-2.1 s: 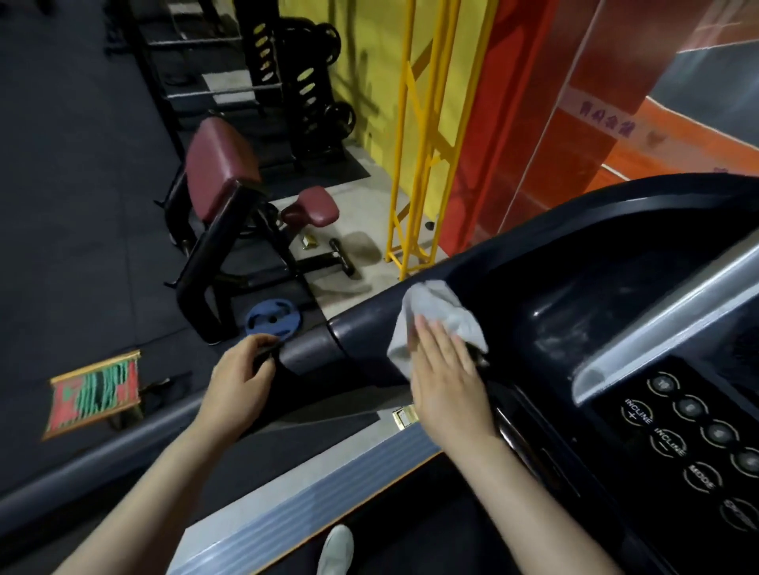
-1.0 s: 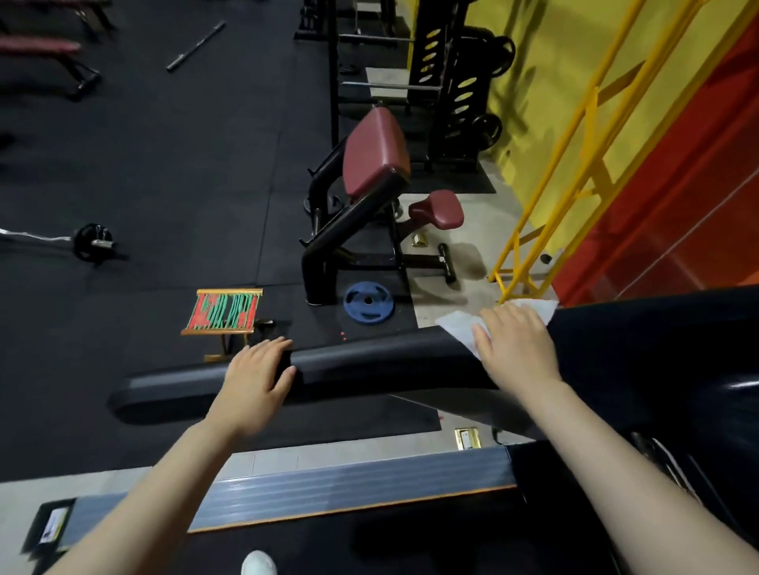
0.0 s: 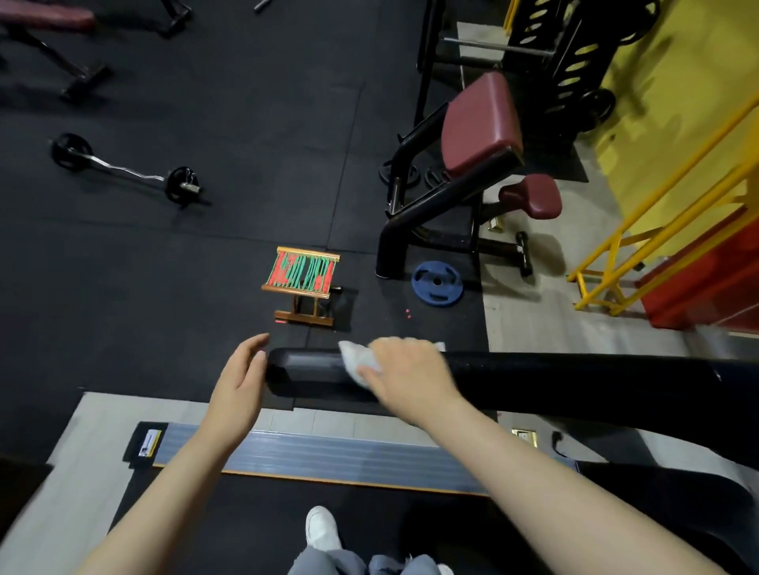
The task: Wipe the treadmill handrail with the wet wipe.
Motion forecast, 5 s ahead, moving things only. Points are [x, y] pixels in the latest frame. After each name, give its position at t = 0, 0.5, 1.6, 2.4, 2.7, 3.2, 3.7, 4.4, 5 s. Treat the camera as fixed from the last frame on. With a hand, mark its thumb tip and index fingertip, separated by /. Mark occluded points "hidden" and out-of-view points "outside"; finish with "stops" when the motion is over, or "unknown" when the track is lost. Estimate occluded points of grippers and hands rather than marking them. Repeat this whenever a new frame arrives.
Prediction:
white wet wipe: [362, 360] [257, 366] [381, 377] [649, 396] outside outside [557, 329] [253, 342] [288, 387]
left hand: [260, 351]/[271, 333] [214, 369]/[229, 353] [279, 386]/[284, 356] [499, 403]/[511, 367] [566, 414]/[582, 377] [557, 389]/[568, 354] [425, 341]/[425, 320] [221, 329]/[245, 322] [257, 362]/[274, 347]
right hand: [362, 364]/[382, 361] [258, 371]/[266, 362] [393, 408]/[397, 342] [662, 442]/[675, 354] [757, 483]/outside outside [564, 328]/[579, 350] [250, 364]/[280, 373] [316, 415]/[296, 392]

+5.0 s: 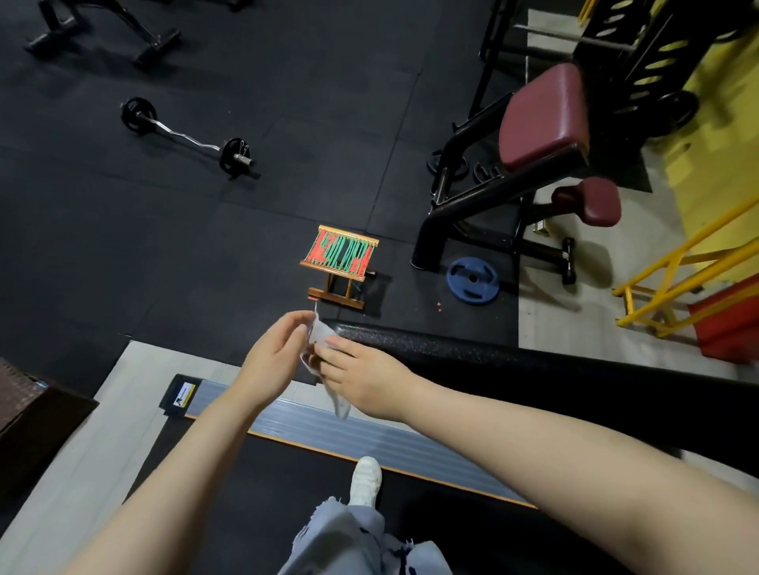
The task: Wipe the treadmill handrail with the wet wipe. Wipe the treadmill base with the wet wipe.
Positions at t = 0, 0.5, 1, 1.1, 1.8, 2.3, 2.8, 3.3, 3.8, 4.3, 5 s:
white wet wipe: [325, 356] [514, 396] [673, 568] outside outside outside hidden hidden hidden outside outside
left hand: [300, 326]/[317, 314] [398, 394]/[418, 357] [651, 570]/[632, 481] [692, 571]/[671, 548] outside unknown
right hand: [349, 386]/[332, 361] [555, 447]/[528, 407] outside/[697, 546] outside/[724, 565] outside outside unknown

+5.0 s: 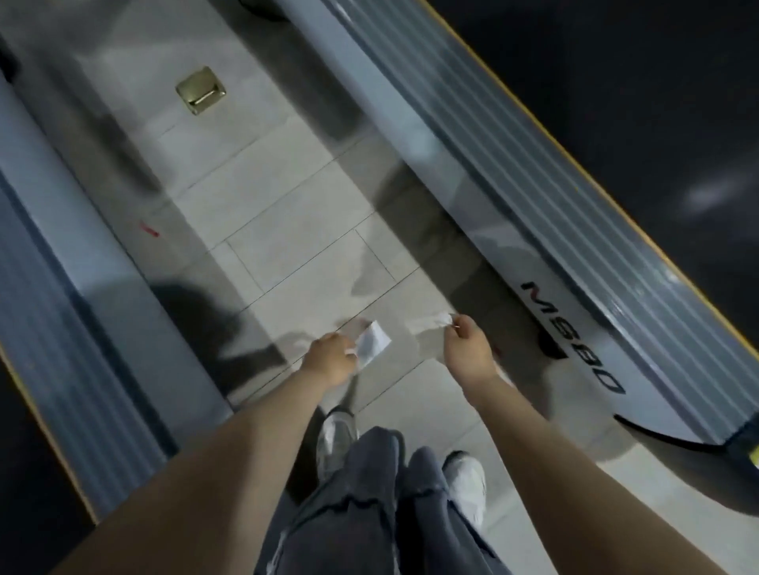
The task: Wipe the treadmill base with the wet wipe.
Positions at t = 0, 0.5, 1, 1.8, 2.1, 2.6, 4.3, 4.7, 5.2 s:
white wet wipe: [431, 333] [415, 337] [483, 196] hidden hidden hidden hidden outside outside
small folded white wipe: [371, 343] [376, 339] [316, 228] hidden hidden hidden hidden hidden hidden
left hand: [350, 354]/[353, 351] [371, 357]/[369, 343] [281, 220]/[290, 193] unknown
right hand: [449, 327]/[438, 323] [432, 330]/[421, 326] [515, 168]/[497, 177] unknown

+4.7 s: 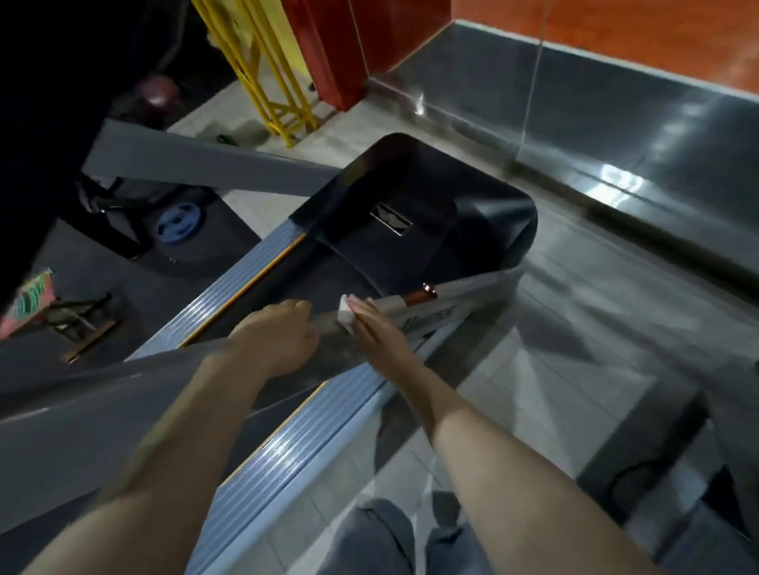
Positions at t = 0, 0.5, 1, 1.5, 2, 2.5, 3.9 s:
white wet wipe: [347, 312] [395, 297] [424, 283] [469, 274] [493, 269] [511, 268] [519, 278]
left hand: [315, 330]/[306, 312] [396, 312]/[385, 304] [431, 279]/[422, 278] [471, 289]/[470, 277] [493, 276]/[496, 260] [507, 269]/[508, 262] [511, 276]/[516, 267]
right hand: [357, 318]/[350, 302] [403, 303]/[393, 289] [435, 286]/[426, 278] [474, 276]/[471, 271] [496, 269]/[499, 266] [509, 269]/[513, 267] [520, 274]/[516, 278]

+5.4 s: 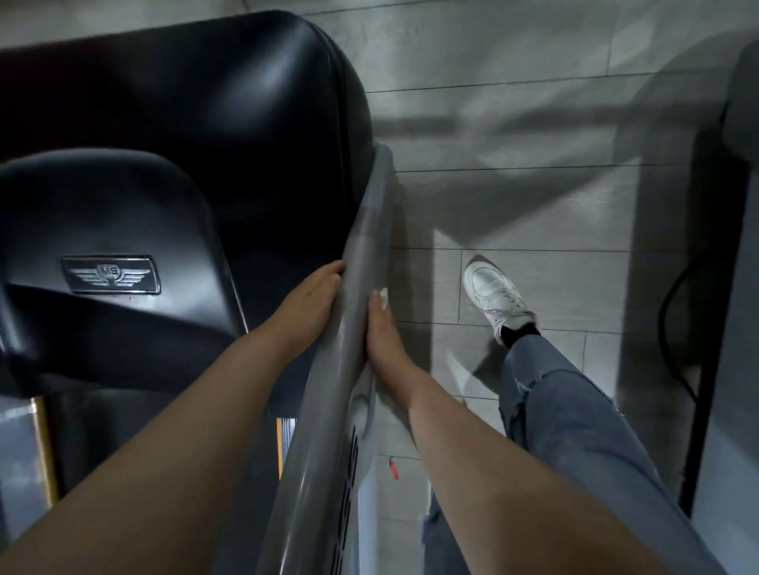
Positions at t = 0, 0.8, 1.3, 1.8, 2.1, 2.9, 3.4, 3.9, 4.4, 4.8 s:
white wet wipe: [383, 298] [368, 447] outside outside outside outside hidden hidden hidden hidden
left hand: [337, 273]/[344, 257] [296, 424]/[314, 391] [270, 510]/[293, 473] outside outside outside unknown
right hand: [362, 285]/[363, 285] [335, 469]/[339, 412] outside/[336, 534] outside outside outside unknown

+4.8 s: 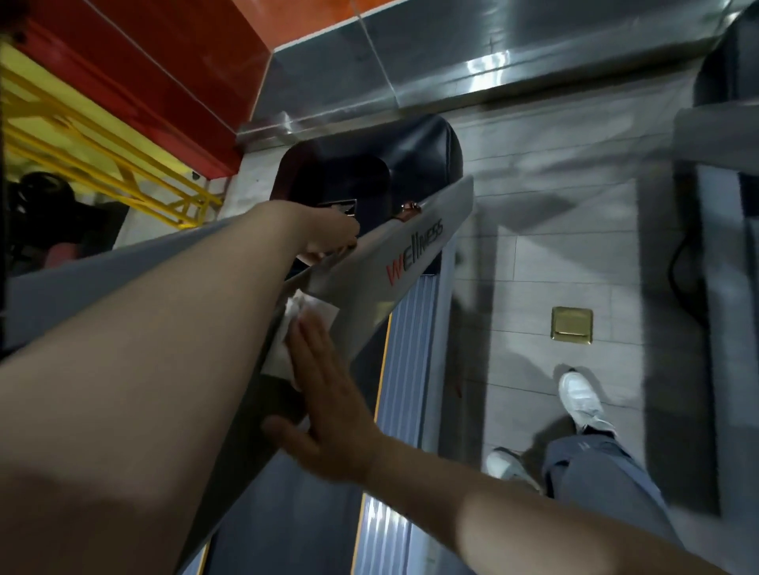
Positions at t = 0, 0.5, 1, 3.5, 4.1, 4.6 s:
white wet wipe: [299, 332] [337, 280] [267, 341] [305, 420] outside outside
left hand: [349, 248]/[350, 253] [306, 277]/[310, 277] [212, 389]/[215, 355] outside outside unknown
right hand: [271, 398]/[302, 318] [317, 293]/[326, 281] [230, 456]/[237, 378] [341, 380]/[298, 426] outside outside

